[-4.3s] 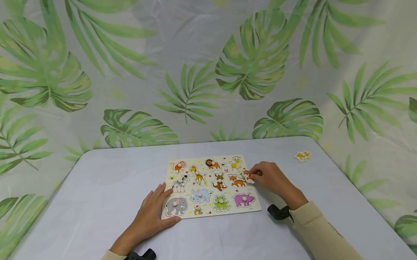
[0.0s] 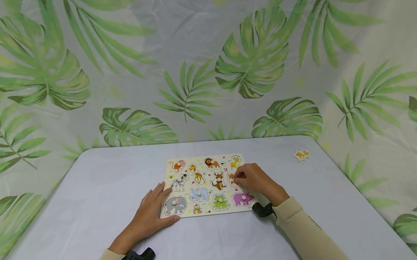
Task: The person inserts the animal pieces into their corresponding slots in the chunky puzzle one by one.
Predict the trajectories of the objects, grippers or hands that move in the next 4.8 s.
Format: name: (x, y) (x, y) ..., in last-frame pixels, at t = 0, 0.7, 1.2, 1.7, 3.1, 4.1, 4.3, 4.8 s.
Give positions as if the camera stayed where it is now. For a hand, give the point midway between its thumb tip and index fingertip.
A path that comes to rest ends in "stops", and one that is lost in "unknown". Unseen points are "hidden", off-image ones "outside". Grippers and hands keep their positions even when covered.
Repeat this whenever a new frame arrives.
right hand: (237, 179) (237, 179) (237, 179) (239, 176) (261, 149) (274, 147) (277, 146) (286, 144)

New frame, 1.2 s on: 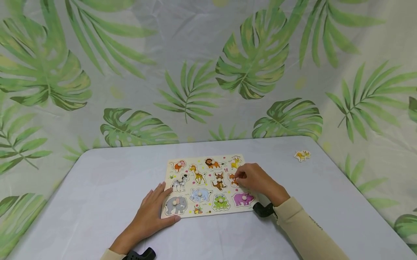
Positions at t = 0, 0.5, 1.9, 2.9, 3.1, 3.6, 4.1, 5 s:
right hand: (238, 179) (239, 176) (261, 149) (275, 147) (277, 147) (286, 145) (292, 145) (303, 148)

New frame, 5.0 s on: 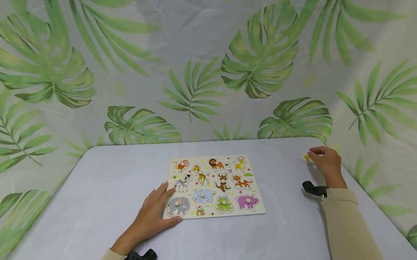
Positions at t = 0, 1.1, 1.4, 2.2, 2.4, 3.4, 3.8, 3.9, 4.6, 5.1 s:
yellow goat puzzle piece: (309, 158) (308, 157) (308, 157) (306, 159) (306, 159) (305, 158) (300, 157) (299, 157) (291, 152) (274, 153)
right hand: (311, 150) (311, 155) (312, 156) (310, 157) (310, 157) (309, 155) (304, 154) (303, 154) (295, 150) (278, 150)

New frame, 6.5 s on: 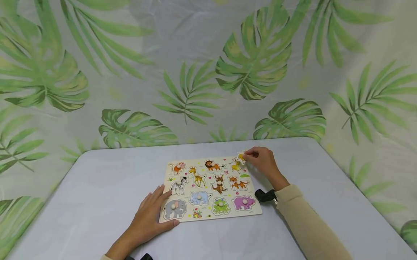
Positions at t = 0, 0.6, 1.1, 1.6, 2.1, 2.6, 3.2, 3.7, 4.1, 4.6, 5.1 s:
yellow goat puzzle piece: (242, 157) (239, 160) (238, 163) (238, 165) stops
right hand: (246, 155) (243, 157) (241, 160) (240, 162) stops

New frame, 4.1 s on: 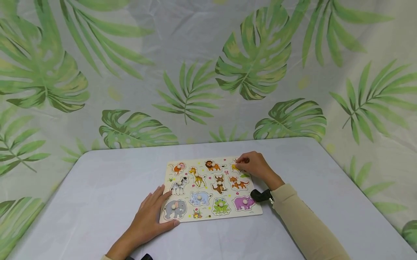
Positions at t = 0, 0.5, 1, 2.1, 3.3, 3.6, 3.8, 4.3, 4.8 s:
right hand: (238, 164) (238, 164) (238, 164) (238, 165) (241, 159) stops

